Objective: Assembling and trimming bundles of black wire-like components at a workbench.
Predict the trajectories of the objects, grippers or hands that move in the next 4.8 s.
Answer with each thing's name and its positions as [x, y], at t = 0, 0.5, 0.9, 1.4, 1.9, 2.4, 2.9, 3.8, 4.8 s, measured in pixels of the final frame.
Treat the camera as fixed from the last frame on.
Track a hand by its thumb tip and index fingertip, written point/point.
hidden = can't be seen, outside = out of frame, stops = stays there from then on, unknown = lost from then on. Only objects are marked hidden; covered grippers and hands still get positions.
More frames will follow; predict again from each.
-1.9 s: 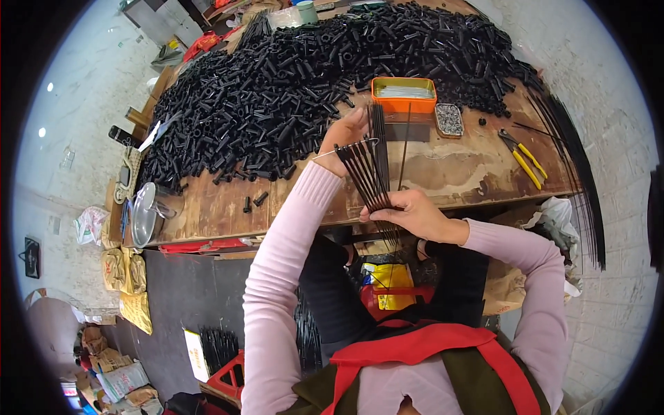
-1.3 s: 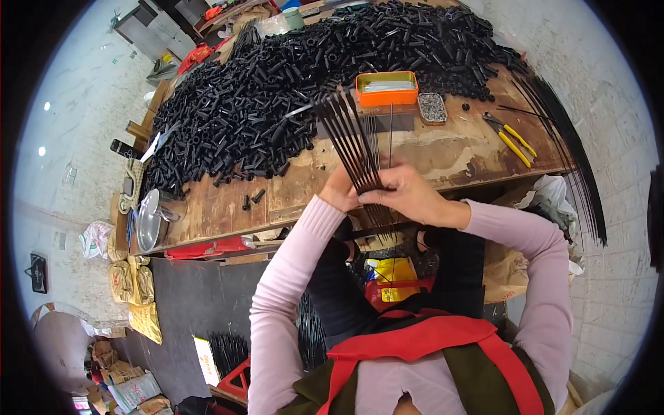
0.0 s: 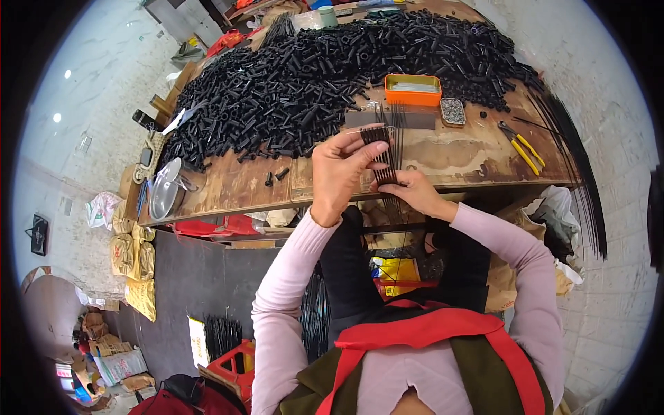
thin silver wire: [365, 128] [372, 127] [382, 126] [408, 122] hidden hidden hidden hidden [389, 129]
left hand: [379, 146]/[379, 132] [386, 146]/[383, 130] [386, 144]/[382, 131] [380, 142]/[378, 128] [376, 138]/[377, 120] [378, 143]/[383, 122] [374, 146]/[381, 119] [387, 138]/[388, 117] [378, 139]/[385, 125]
right hand: [382, 189]/[375, 184] [385, 184]/[377, 171] [396, 132]/[395, 126] [430, 126]/[432, 129] [458, 167]/[465, 168] [443, 144]/[447, 136] [432, 160]/[438, 160] [426, 205]/[424, 204] [436, 159]/[395, 126]

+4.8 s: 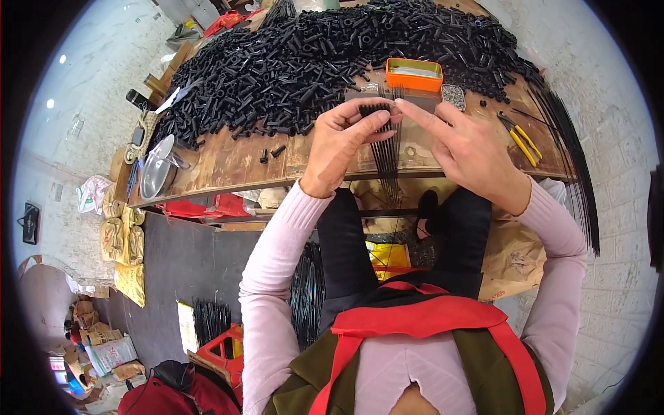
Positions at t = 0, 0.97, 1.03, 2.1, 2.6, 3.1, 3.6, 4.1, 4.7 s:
thin silver wire: [395, 105] [409, 112] [408, 112] [365, 149] [397, 211] [388, 218] [388, 216] [404, 208] [409, 205]
thin silver wire: hidden hidden hidden hidden [405, 67] [398, 91] [396, 91] [389, 90] [395, 91]
left hand: [383, 115]/[390, 102] [392, 121]/[399, 108] [392, 120]/[399, 108] [396, 186]/[405, 151] [380, 170]/[411, 145] [380, 172]/[411, 145] [378, 172]/[411, 145] [383, 180]/[412, 145] [381, 177]/[411, 145]
right hand: [440, 139]/[402, 102] [445, 123]/[433, 108] [443, 124]/[431, 109] [426, 81]/[426, 78] [420, 70]/[418, 67] [420, 102]/[407, 91] [413, 94]/[408, 89] [405, 92]/[399, 88] [413, 93]/[409, 89]

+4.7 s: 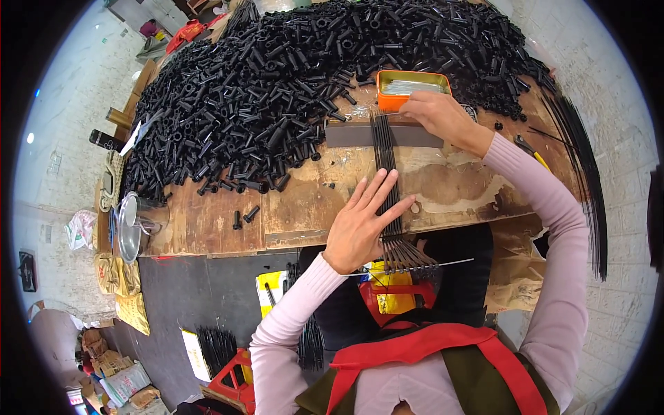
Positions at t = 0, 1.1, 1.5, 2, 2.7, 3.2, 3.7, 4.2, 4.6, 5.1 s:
bundle of black umbrella ribs: [391, 207] [387, 244] [387, 251] [387, 250] [388, 252] [389, 251] [389, 251] [391, 251] [391, 248] [390, 244]
thin silver wire: [411, 268] [375, 368] [372, 368] [363, 373] [372, 373] [374, 372] [375, 372] [377, 371] [383, 359] [392, 344]
thin silver wire: [389, 114] hidden hidden [381, 126] [377, 126] [376, 126] [369, 124] [369, 124] [369, 125] [376, 127]
left hand: [377, 230]/[413, 195] [374, 237]/[411, 211] stops
right hand: [412, 116]/[407, 111] [416, 87]/[414, 83] [420, 112]/[406, 105] [423, 127]/[407, 118] [412, 123]/[401, 119] [408, 124]/[402, 120] [400, 122]/[395, 118] [398, 122]/[393, 118] [396, 122]/[388, 117] [415, 137]/[399, 110]

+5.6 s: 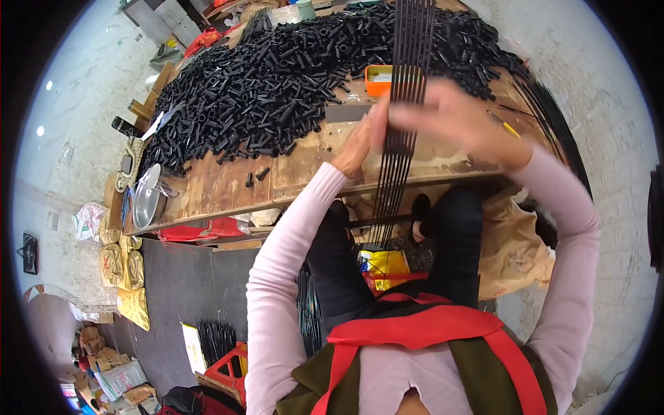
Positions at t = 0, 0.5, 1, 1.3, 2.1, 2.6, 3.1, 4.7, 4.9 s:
bundle of black umbrella ribs: [402, 130] [392, 130] [424, 219] [400, 220] [396, 224] [388, 215] [385, 215] [393, 239] [400, 294]
black plastic runner sleeve: hidden hidden hidden hidden hidden hidden hidden [410, 154] [396, 174]
black plastic top cap: hidden hidden hidden hidden hidden hidden hidden [388, 153] [312, 227]
left hand: [370, 115]/[390, 125] [390, 186]/[388, 195] [421, 232]/[420, 211] [404, 282]/[404, 275] [369, 201]/[374, 203] [358, 195]/[363, 190] [284, 110]/[281, 103] [416, 167]/[419, 158] [375, 223]/[384, 202]
right hand: [392, 122]/[378, 130] [449, 93]/[439, 52] [436, 138]/[423, 170] [402, 226]/[392, 243] [388, 220]/[384, 207] [381, 219]/[378, 208] [378, 219]/[375, 210] [393, 209]/[371, 216] [381, 251]/[378, 250]

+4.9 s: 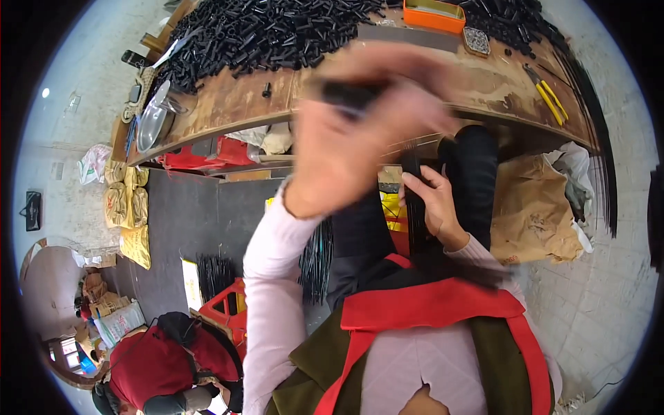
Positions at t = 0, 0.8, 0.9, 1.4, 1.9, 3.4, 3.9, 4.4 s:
bundle of black umbrella ribs: [420, 228] [425, 266] stops
black plastic runner sleeve: [432, 90] [371, 160] [372, 161] [382, 159] [382, 163] [387, 161] stops
black plastic top cap: [348, 95] [342, 172] [341, 173] [349, 173] [348, 176] [354, 181] [360, 185] [350, 167]
left hand: [425, 95]/[435, 79] [366, 164]/[370, 159] [366, 165]/[371, 161] [376, 164]/[384, 160] [374, 168]/[383, 163] [389, 178]/[385, 157] [382, 176]/[397, 169] [359, 140]/[366, 120]
right hand: [405, 177]/[401, 176] [403, 207]/[399, 204] [403, 208]/[399, 205] [403, 208]/[399, 204] [398, 207]/[396, 203] [404, 193]/[396, 188] [406, 194]/[395, 189] [403, 196]/[389, 184]

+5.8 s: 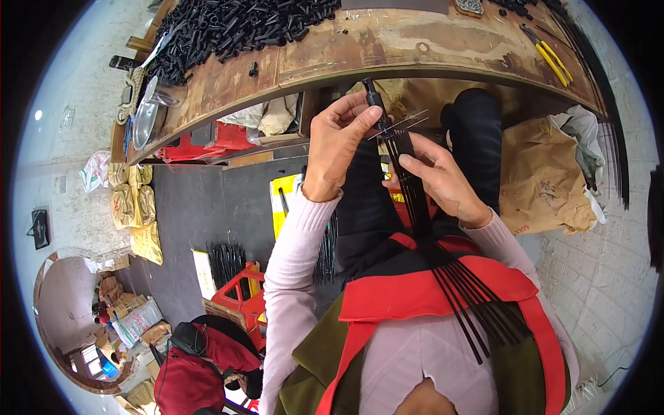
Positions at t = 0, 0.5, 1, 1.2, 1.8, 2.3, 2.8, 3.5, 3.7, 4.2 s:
bundle of black umbrella ribs: [427, 245] [427, 243] [426, 244] [427, 244] [404, 183] [361, 150] [356, 140] [355, 142] [354, 133] [340, 134]
thin silver wire: [403, 129] [404, 128] [401, 128] [402, 129] [403, 117] [380, 109] [379, 105] [369, 109] [373, 110] hidden
thin silver wire: [398, 123] [400, 123] [399, 122] [401, 123] [398, 110] [374, 107] [371, 101] [367, 96] [370, 97] [364, 108]
black plastic top cap: [372, 96] [376, 101] [369, 104] [366, 106] [362, 95] [337, 90] [337, 82] [341, 73] [348, 71] [343, 78]
left hand: [376, 110]/[374, 96] [380, 115]/[381, 99] [381, 139]/[361, 119] [373, 140]/[352, 119] [371, 138]/[367, 117] [352, 124]/[352, 104] [342, 114]/[349, 95] [332, 108]/[343, 96] [336, 112]/[348, 106] [371, 127]/[361, 115]
right hand: [403, 158]/[388, 144] [405, 156]/[388, 142] [400, 157]/[384, 144] [399, 159]/[384, 147] [393, 152]/[378, 135] [377, 145]/[370, 133] [373, 136]/[370, 130] [375, 132]/[370, 123] [377, 134]/[372, 122] [378, 142]/[375, 127]

